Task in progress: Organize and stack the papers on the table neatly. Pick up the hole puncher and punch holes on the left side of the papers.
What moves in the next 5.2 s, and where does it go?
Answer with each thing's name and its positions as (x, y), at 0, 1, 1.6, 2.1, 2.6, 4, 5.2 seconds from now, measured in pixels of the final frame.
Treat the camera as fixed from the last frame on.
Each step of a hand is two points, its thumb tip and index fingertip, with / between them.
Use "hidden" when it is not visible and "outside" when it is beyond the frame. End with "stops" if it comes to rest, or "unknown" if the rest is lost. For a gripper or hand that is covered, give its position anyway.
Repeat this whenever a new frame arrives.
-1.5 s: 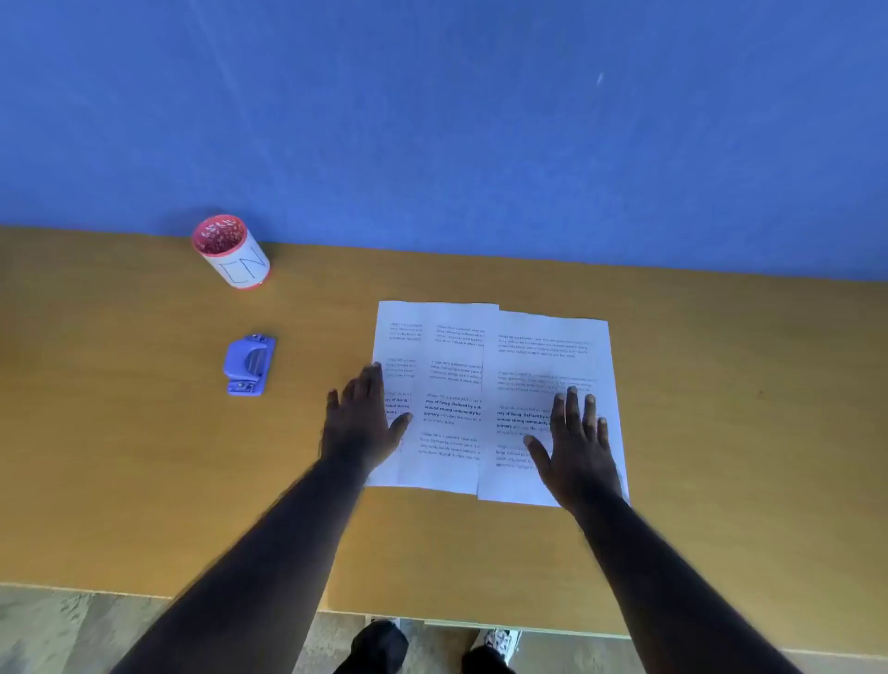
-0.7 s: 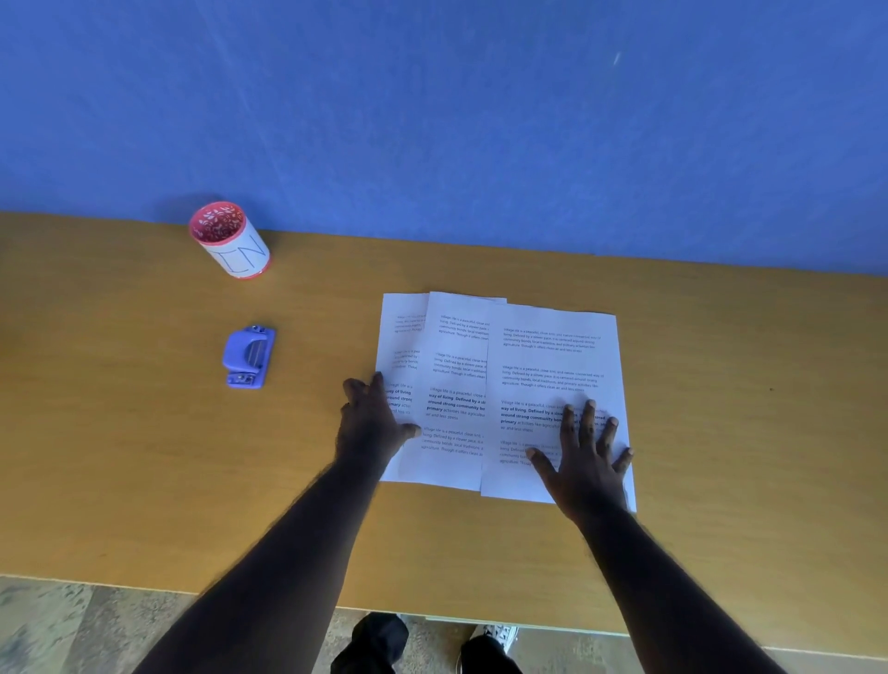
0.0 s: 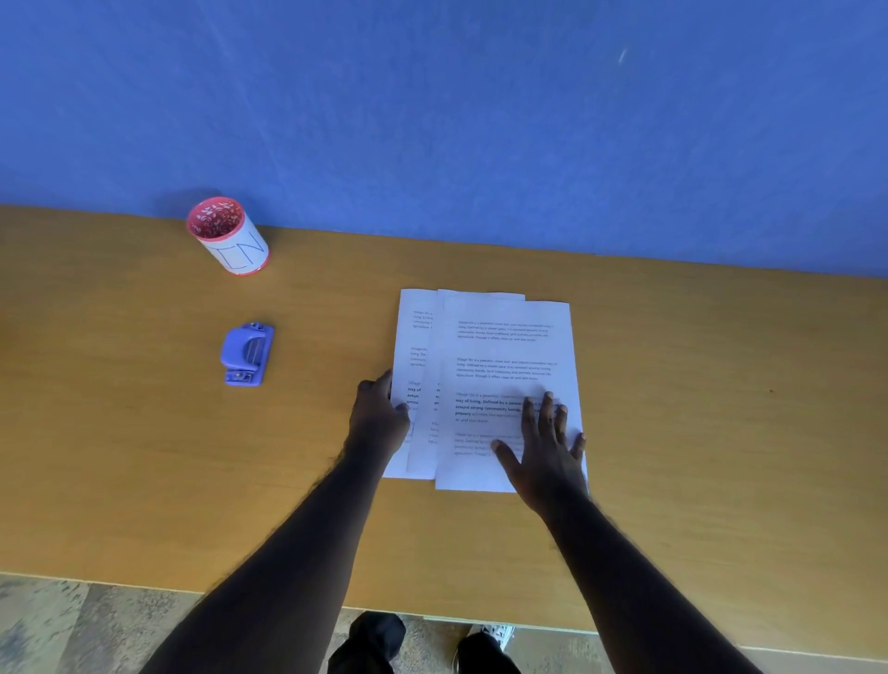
stack of printed white papers: (486, 391) (492, 403) (485, 327) (487, 339) (486, 340) (461, 331) (476, 334)
left hand: (400, 406)/(405, 372) (423, 424)/(430, 399) (434, 341)/(435, 307) (441, 348)/(441, 320) (441, 347)/(441, 321) (376, 334)/(380, 310) (426, 377)/(423, 359)
right hand: (496, 440)/(533, 396) (536, 411)/(527, 405) (534, 373)/(524, 347) (517, 369)/(520, 336) (513, 365)/(519, 335) (558, 352)/(551, 323) (519, 367)/(512, 362)

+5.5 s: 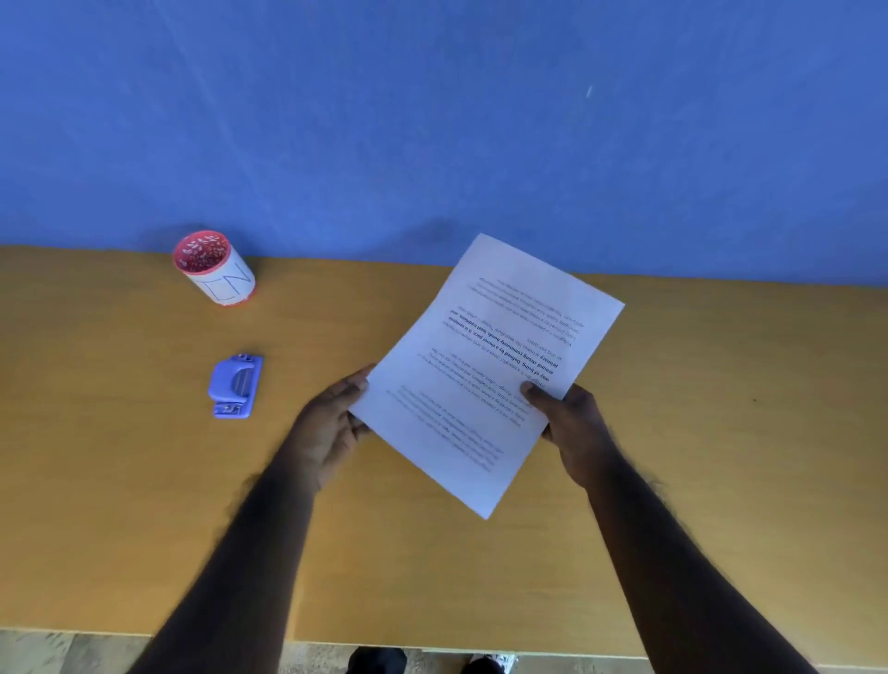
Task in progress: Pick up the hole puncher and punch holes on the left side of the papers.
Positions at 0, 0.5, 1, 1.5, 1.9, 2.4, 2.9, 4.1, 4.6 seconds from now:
stack of printed white papers: (486, 371) (459, 359) (463, 369) (432, 371) (450, 363) (442, 396) (439, 391) (417, 385) (420, 391)
left hand: (368, 385)/(381, 373) (405, 354)/(410, 327) (411, 375)/(416, 356) (404, 384)/(395, 365) (327, 356)/(344, 352) (355, 407)/(361, 386) (353, 401)/(357, 391) (202, 373)/(190, 365) (244, 373)/(246, 382)
right hand: (523, 388)/(519, 377) (510, 376)/(504, 354) (509, 393)/(508, 374) (501, 414)/(490, 399) (533, 397)/(524, 382) (519, 410)/(520, 391) (525, 400)/(541, 373) (455, 406)/(452, 402) (461, 409)/(456, 408)

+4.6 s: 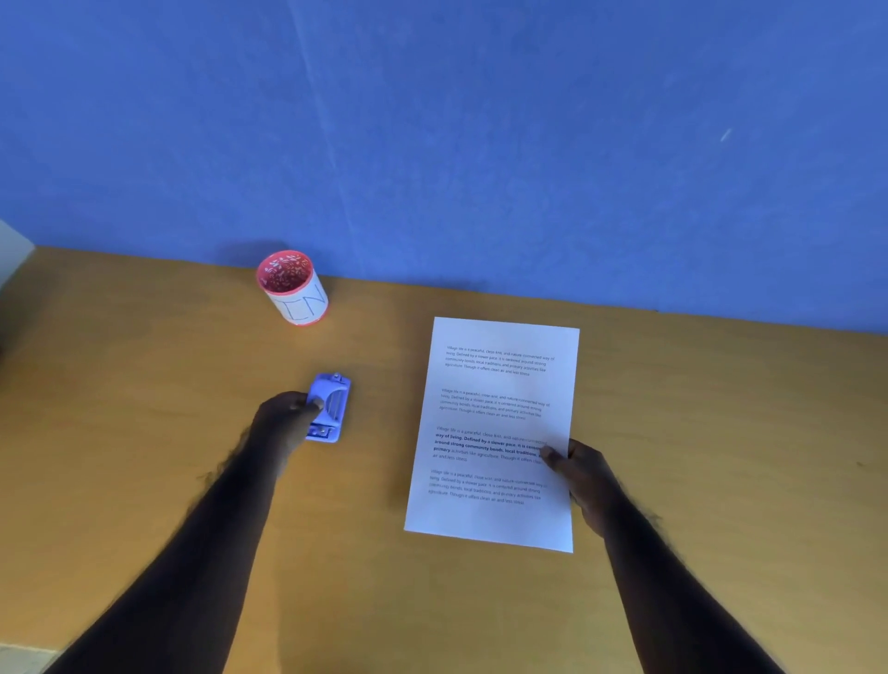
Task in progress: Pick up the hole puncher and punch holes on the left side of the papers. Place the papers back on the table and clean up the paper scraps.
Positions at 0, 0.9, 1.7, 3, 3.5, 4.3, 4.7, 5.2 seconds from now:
stack of printed white papers: (495, 428) (496, 428) (496, 432) (495, 430) (495, 432) (585, 368) (568, 404) (655, 362)
purple hole punch: (327, 407) (421, 415) (423, 418) (295, 403) stops
left hand: (321, 400)/(320, 408) (416, 413)/(418, 418) (426, 423)/(420, 420) (283, 404)/(280, 411) (273, 398)/(250, 381) (502, 365)/(512, 351) (499, 391)/(508, 379) (572, 356)/(576, 354)
right hand: (540, 452)/(534, 449) (540, 453)/(534, 451) (541, 452)/(534, 451) (540, 453)/(535, 452) (541, 452)/(536, 449) (642, 401)/(637, 386) (614, 422)/(622, 413) (714, 401)/(706, 385)

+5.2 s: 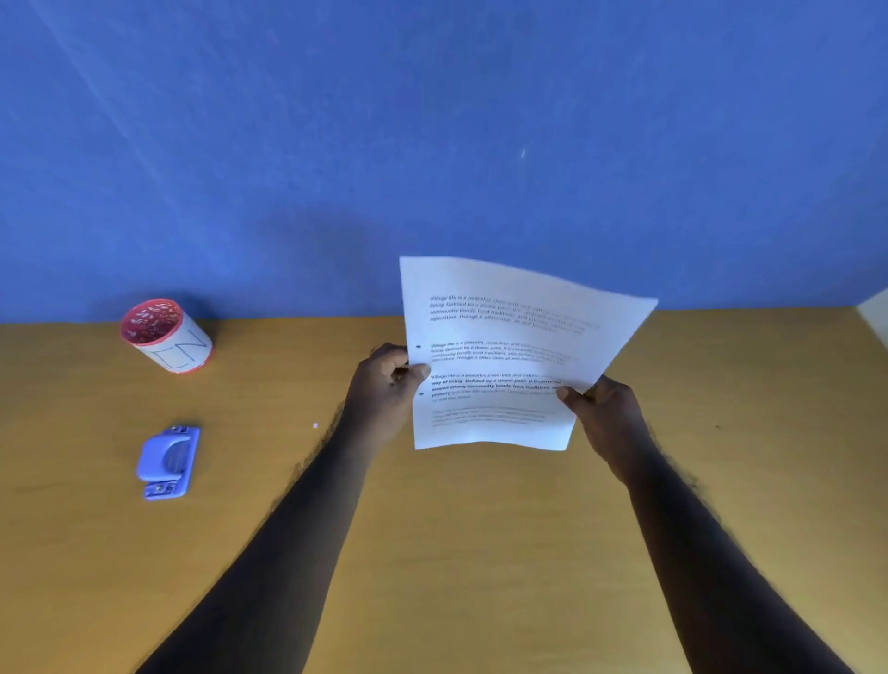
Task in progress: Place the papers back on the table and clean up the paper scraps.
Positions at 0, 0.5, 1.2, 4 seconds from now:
stack of printed white papers: (502, 361) (606, 381) (600, 403) (561, 399)
left hand: (422, 366)/(428, 364) (534, 384)/(536, 371) (533, 397)/(525, 371) (295, 413)/(295, 411)
right hand: (561, 390)/(556, 375) (651, 406)/(646, 396) (652, 427)/(641, 398) (309, 478)/(323, 477)

